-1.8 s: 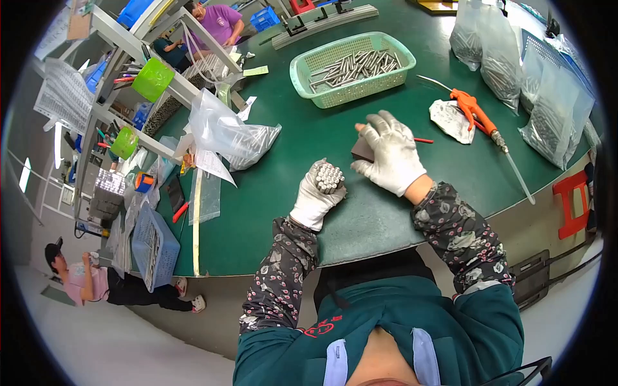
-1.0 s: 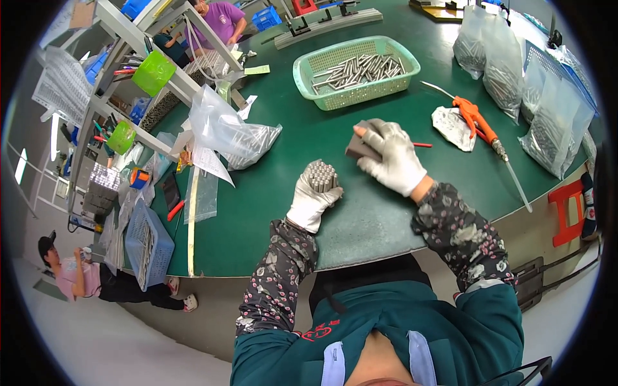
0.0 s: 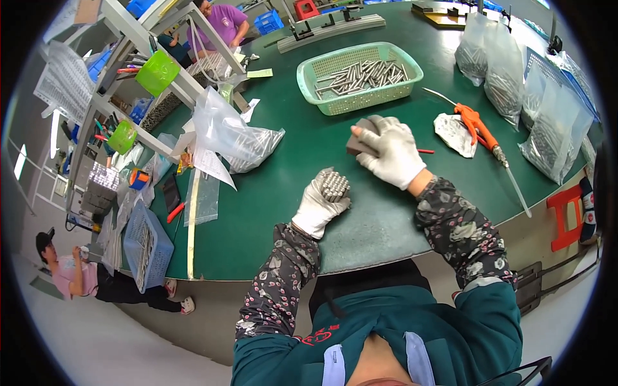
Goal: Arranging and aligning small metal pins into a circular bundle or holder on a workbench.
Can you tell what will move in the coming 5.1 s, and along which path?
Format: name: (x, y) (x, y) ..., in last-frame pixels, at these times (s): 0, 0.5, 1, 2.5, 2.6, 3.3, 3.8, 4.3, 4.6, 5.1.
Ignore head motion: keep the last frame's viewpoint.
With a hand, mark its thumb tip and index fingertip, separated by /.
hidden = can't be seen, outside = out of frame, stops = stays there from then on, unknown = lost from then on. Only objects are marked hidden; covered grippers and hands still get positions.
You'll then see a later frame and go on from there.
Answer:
brown sanding block: (364, 139) (367, 143) (356, 164) (360, 168) (358, 168) (361, 162) (372, 152) (371, 156) (368, 160) (380, 162)
left hand: (346, 202)/(339, 171) (351, 205)/(342, 172) (348, 202)/(337, 169) (344, 197)/(327, 163) (341, 197)/(325, 163) (334, 185)/(331, 165) (341, 186)/(335, 171) (343, 190)/(331, 165) (345, 191)/(330, 163) (361, 206)/(344, 174)
right hand: (361, 158)/(352, 125) (369, 161)/(363, 134) (355, 182)/(351, 154) (359, 186)/(354, 159) (358, 186)/(354, 159) (360, 181)/(357, 150) (372, 167)/(373, 143) (369, 169)/(372, 147) (364, 171)/(369, 143) (316, 201)/(322, 188)

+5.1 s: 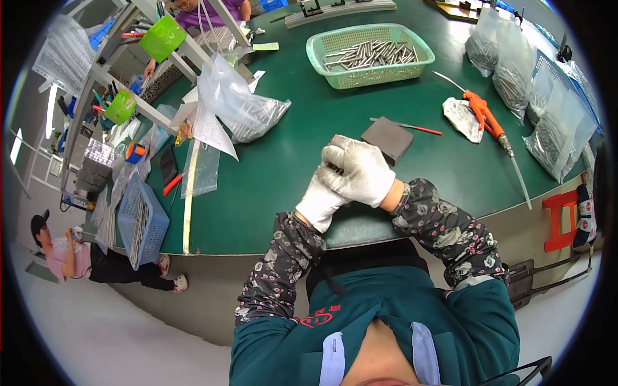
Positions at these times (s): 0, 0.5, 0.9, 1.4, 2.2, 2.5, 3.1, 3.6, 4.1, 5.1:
bundle of metal pins: (334, 168) (340, 175) (345, 179) (343, 180) (345, 182) (345, 182) (344, 184) (348, 180) (333, 183) (371, 237)
brown sanding block: (387, 139) (387, 139) (387, 139) (387, 139) (348, 184) (366, 160) (362, 161) (403, 146) (408, 158) (408, 158)
left hand: (366, 181)/(350, 149) (325, 156)/(347, 154) (361, 198)/(335, 143) (355, 199)/(334, 141) (353, 181)/(342, 146) (352, 175)/(343, 143) (357, 189)/(342, 145) (354, 199)/(342, 146) (355, 186)/(342, 148) (300, 220)/(285, 193)
right hand: (322, 173)/(329, 160) (322, 185)/(328, 171) (369, 139)/(350, 140) (373, 141)/(356, 144) (360, 193)/(349, 163) (371, 177)/(362, 148) (365, 184)/(353, 155) (401, 165)/(401, 142) (314, 202)/(328, 160) (364, 205)/(367, 213)

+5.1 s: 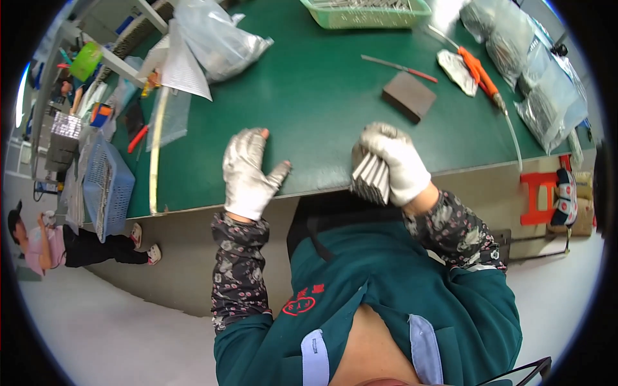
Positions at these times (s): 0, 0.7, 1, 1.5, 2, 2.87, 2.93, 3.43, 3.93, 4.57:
bundle of metal pins: (371, 178) (372, 220) (371, 217) (387, 220) (344, 101) hidden hidden hidden hidden hidden
clear plastic bag of pins: (219, 41) (219, 41) (219, 41) (219, 41) (215, 32) (218, 35) (220, 36) (223, 33) (218, 35) (208, 31)
left hand: (283, 163)/(267, 131) (267, 164)/(256, 134) (266, 160)/(253, 130) (265, 155)/(250, 121) (174, 40)/(186, 11) (177, 39)/(179, 31) (178, 37)/(180, 30) (184, 35)/(187, 27) (175, 31)/(176, 28) (269, 20)/(279, 4)
right hand: (362, 140)/(365, 150) (366, 202)/(365, 208) (366, 200)/(362, 206) (366, 182)/(369, 185) (330, 69)/(334, 73) (205, 5)/(209, 4) (206, 13)/(208, 11) (226, 25)/(234, 25) (239, 17)/(242, 10) (392, 22)/(383, 15)

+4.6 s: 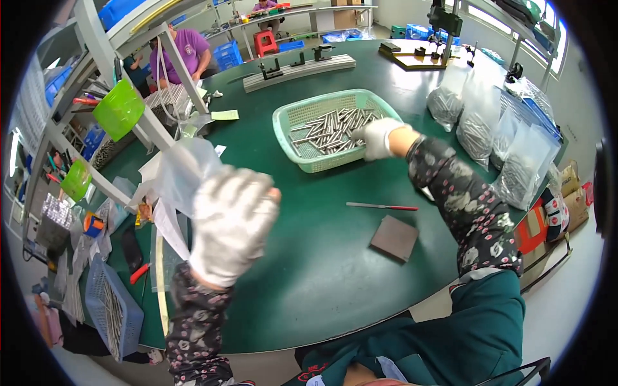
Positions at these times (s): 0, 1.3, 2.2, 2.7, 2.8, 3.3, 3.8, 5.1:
green plastic basket of pins: (338, 129) (340, 154) (331, 155) (330, 156) (330, 156) (330, 155) (323, 158) (340, 152)
left hand: (256, 202)/(263, 189) (310, 208)/(314, 192) (324, 200)/(324, 191) (323, 201)/(324, 194) (323, 201)/(323, 194) (323, 199)/(322, 191) (316, 205)/(321, 194) (308, 207)/(301, 175)
right hand: (366, 150)/(356, 141) (391, 167)/(359, 134) (392, 156)/(371, 125) (391, 156)/(376, 137) (391, 156)/(378, 142) (386, 151)/(372, 142) (377, 150)/(370, 134) (339, 143)/(340, 127)

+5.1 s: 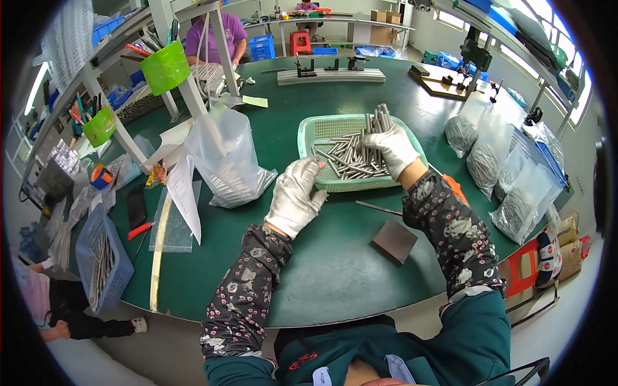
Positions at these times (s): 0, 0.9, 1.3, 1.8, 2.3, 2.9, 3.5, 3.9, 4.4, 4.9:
bundle of metal pins: (378, 125) (313, 230) (317, 232) (319, 223) (324, 221) (341, 208) (324, 220) stops
single metal pin: hidden hidden hidden (326, 261) (326, 261) (323, 243) (316, 225) (318, 230) (326, 218) hidden
left hand: (322, 195)/(322, 164) (334, 240)/(321, 212) (338, 245)/(318, 196) (305, 235)/(300, 184) (291, 229)/(293, 180) (318, 249)/(309, 245) (309, 231)/(305, 215) (309, 230)/(310, 212) (318, 219)/(316, 212) (327, 219)/(326, 207)
right hand: (362, 142)/(365, 128) (304, 247)/(313, 222) (308, 244)/(312, 217) (307, 238)/(311, 218) (311, 234)/(314, 214) (326, 217)/(332, 202) (312, 233)/(317, 214) (307, 231)/(314, 209) (308, 229)/(315, 208) (307, 223)/(313, 207)

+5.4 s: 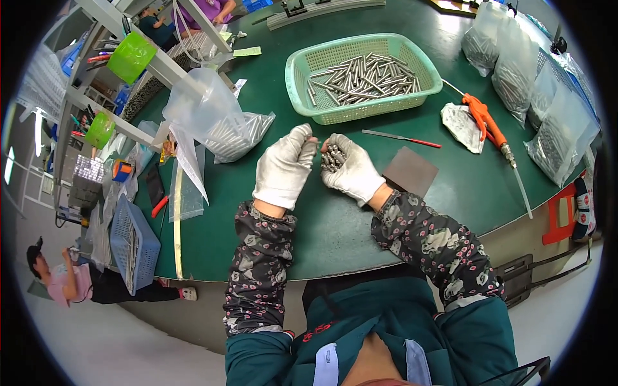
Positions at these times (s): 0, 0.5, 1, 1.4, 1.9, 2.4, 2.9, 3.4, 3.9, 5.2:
left hand: (318, 147)/(313, 133) (333, 166)/(337, 144) (322, 175)/(329, 158) (323, 176)/(327, 158) (326, 179)/(323, 166) (318, 178)/(310, 155) (323, 176)/(321, 165) (298, 176)/(290, 168) (303, 166)/(299, 157) (313, 175)/(314, 170)
right hand: (321, 170)/(323, 152) (322, 172)/(325, 149) (323, 176)/(322, 150) (321, 178)/(321, 151) (318, 178)/(320, 153) (314, 186)/(319, 154) (317, 186)/(320, 154) (324, 180)/(322, 153) (320, 177)/(320, 148) (325, 168)/(324, 151)

